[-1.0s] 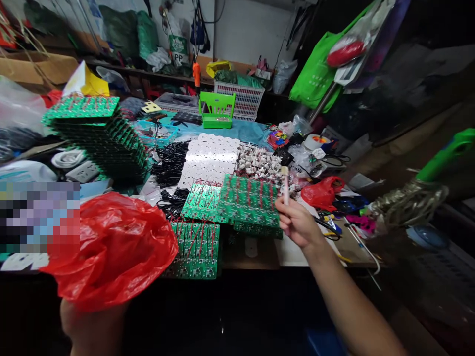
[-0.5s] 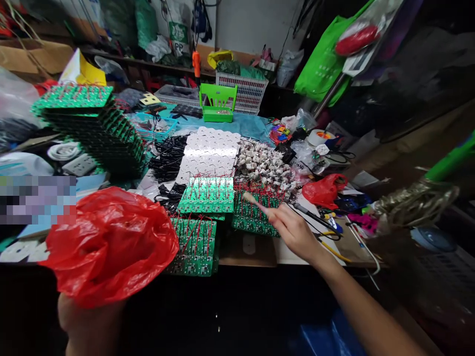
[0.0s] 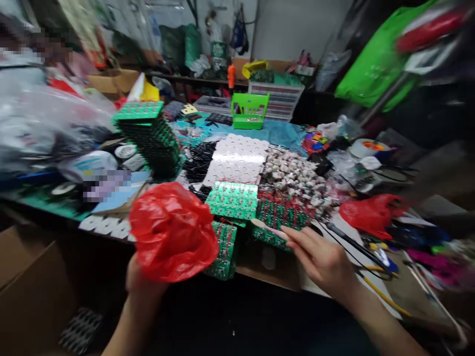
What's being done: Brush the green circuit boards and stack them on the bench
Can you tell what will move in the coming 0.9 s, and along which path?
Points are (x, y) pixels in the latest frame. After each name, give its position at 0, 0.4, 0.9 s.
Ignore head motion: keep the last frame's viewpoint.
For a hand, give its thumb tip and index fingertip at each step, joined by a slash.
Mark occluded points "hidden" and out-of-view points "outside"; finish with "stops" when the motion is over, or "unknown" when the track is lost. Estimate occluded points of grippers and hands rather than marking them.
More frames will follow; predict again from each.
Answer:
red plastic bag: (173, 232) (194, 238) (193, 238)
pink toothbrush: (270, 229) (221, 232) (237, 224)
left hand: (154, 239)/(159, 227) (178, 245)/(182, 239) (184, 246)/(182, 235)
right hand: (289, 242)/(278, 227) (250, 246)/(234, 231) (258, 241)/(246, 230)

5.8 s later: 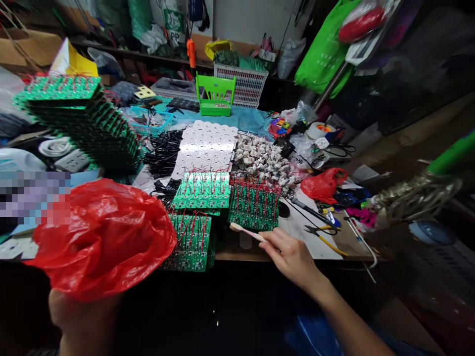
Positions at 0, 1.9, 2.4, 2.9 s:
pink toothbrush: (249, 232) (245, 175) (247, 225) (261, 190)
green circuit board with red wires: (254, 205) (205, 191) stops
right hand: (263, 239)/(260, 236) (228, 190)/(239, 194) (260, 228)/(255, 222) (267, 196)/(264, 191)

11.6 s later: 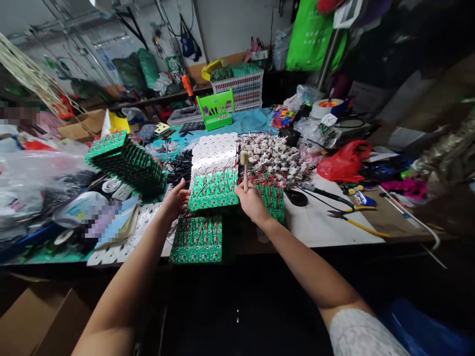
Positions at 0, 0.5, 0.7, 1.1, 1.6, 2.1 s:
pink toothbrush: (246, 174) (239, 169) (236, 144) (231, 219) (236, 233) hidden
small stack of green circuit boards: (215, 190) (213, 188) (200, 171) (177, 239) (191, 245) (191, 246)
left hand: (186, 177)/(190, 192) (202, 181)/(204, 180) (183, 170)/(186, 166) (163, 226)/(174, 222) (178, 234)/(183, 225) (180, 236)/(179, 232)
right hand: (236, 185)/(240, 192) (231, 179)/(236, 171) (220, 159)/(224, 150) (210, 218)/(213, 209) (218, 232)/(217, 220) unknown

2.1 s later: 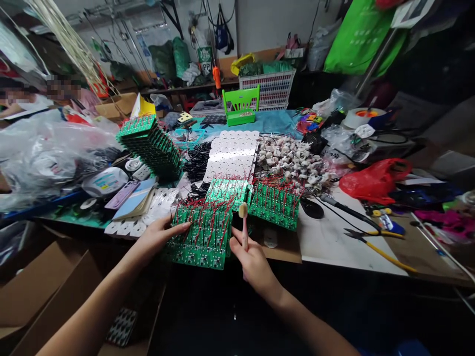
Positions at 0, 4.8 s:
left hand: (190, 223)/(189, 219) (135, 155)/(127, 164)

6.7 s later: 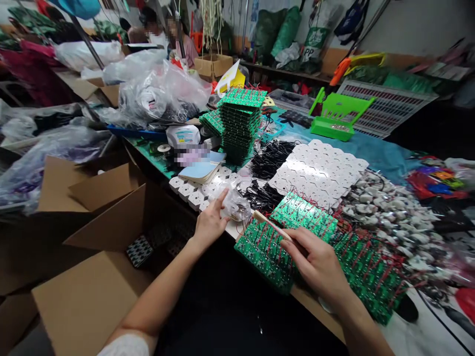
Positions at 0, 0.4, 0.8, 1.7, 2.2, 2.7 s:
pink toothbrush: (273, 226) (259, 186) (215, 186) (247, 165) (225, 192) (232, 204)
small clear plastic bag: (235, 205) (228, 201) (236, 206) (240, 196) (239, 204) (238, 216)
left hand: (228, 216)/(226, 193) (211, 204)/(211, 201) (225, 204)/(224, 199) (224, 204)/(223, 208) (229, 214)/(233, 210) (231, 228)/(232, 216)
right hand: (283, 239)/(276, 235) (253, 197)/(251, 200) (228, 195)/(229, 195) (251, 177)/(253, 178) (232, 195)/(233, 196) (245, 205)/(237, 196)

